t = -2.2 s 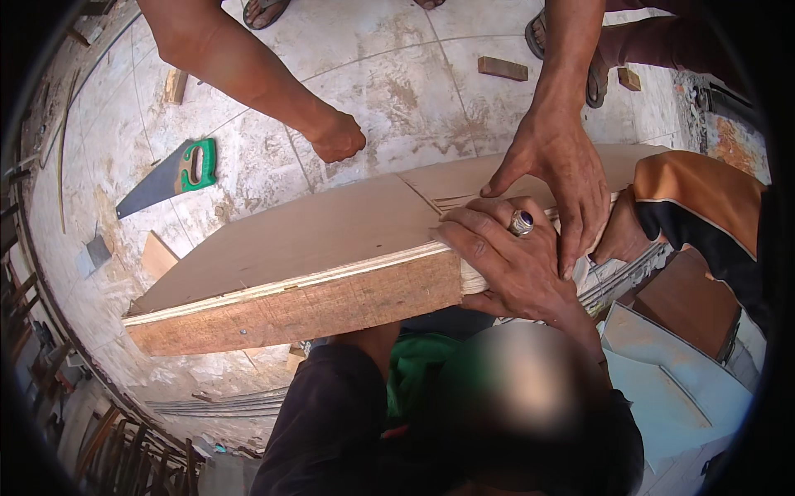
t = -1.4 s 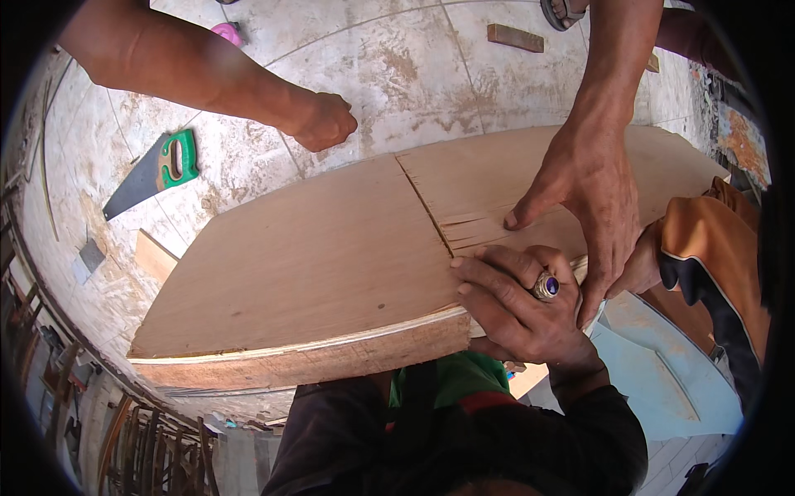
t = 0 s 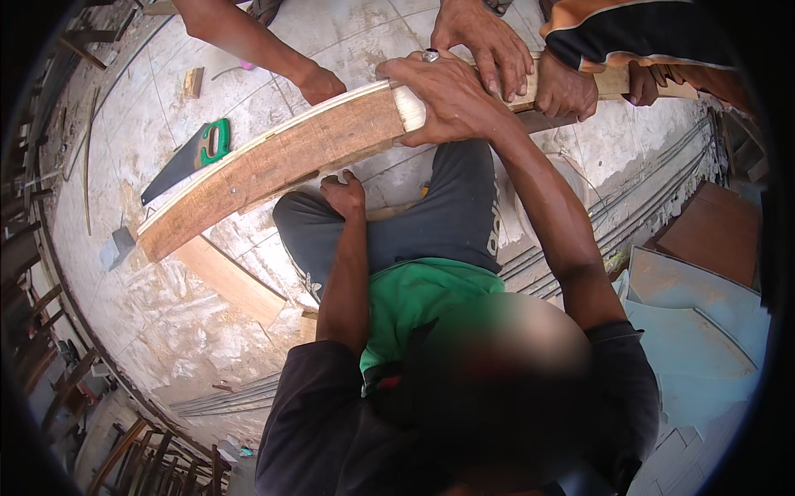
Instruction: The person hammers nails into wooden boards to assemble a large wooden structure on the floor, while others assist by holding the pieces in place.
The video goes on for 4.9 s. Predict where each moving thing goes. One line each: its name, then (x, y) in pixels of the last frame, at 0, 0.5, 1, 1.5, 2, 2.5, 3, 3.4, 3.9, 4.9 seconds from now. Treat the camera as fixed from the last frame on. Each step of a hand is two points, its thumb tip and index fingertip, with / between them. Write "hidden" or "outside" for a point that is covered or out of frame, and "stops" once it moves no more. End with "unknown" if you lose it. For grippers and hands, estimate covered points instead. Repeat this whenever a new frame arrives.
left hand: (347, 171)/(338, 174) (345, 180)/(343, 148) (352, 174)/(346, 145) (367, 167)/(360, 154) (358, 166)/(354, 148) (349, 167)/(349, 146) (344, 166)/(341, 145) (347, 164)/(340, 147) (346, 161)/(338, 148) (489, 213)/(494, 200)
right hand: (407, 136)/(381, 73) (391, 137)/(372, 83) (398, 129)/(376, 67) (426, 140)/(404, 74) (413, 136)/(394, 58) (398, 130)/(391, 64) (366, 128)/(369, 82) (529, 216)/(532, 215) (538, 192)/(539, 189) (533, 214)/(520, 213)

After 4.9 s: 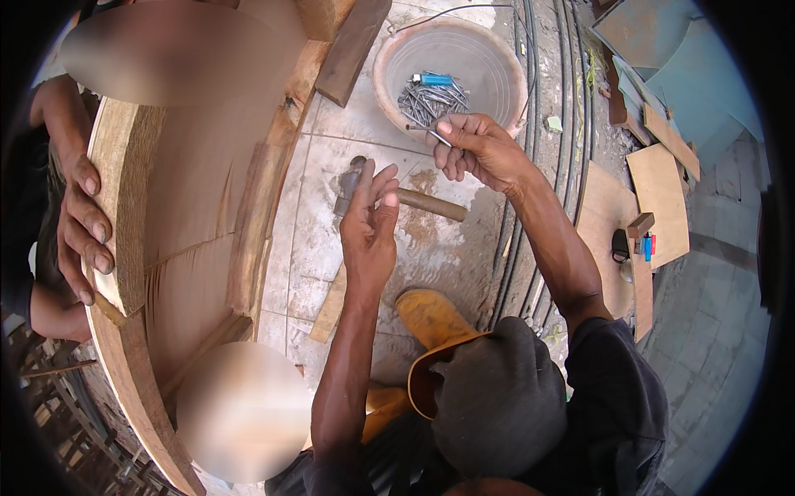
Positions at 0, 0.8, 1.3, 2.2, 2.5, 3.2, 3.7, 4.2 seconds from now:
ball-peen hammer with wooden handle: (405, 197) (405, 197) (388, 177) (343, 235) (272, 281) (251, 279) (263, 288) (246, 280)
steel nail: (434, 134) (286, 302) (259, 304) (237, 277) (242, 277) (239, 288) (236, 296) (236, 296)
left hand: (391, 191)/(385, 169) (287, 300)/(288, 306) (248, 303)/(253, 300) (239, 276)/(238, 275) (245, 274)/(240, 273) (245, 269)/(238, 270) (274, 301)/(246, 292) (279, 302)/(249, 291)
right hand: (442, 127)/(431, 143) (341, 302)/(340, 271) (417, 191)/(415, 172) (361, 268)/(353, 241) (299, 305)/(285, 276) (284, 297)/(276, 274) (293, 313)/(279, 285) (277, 309)/(276, 288)

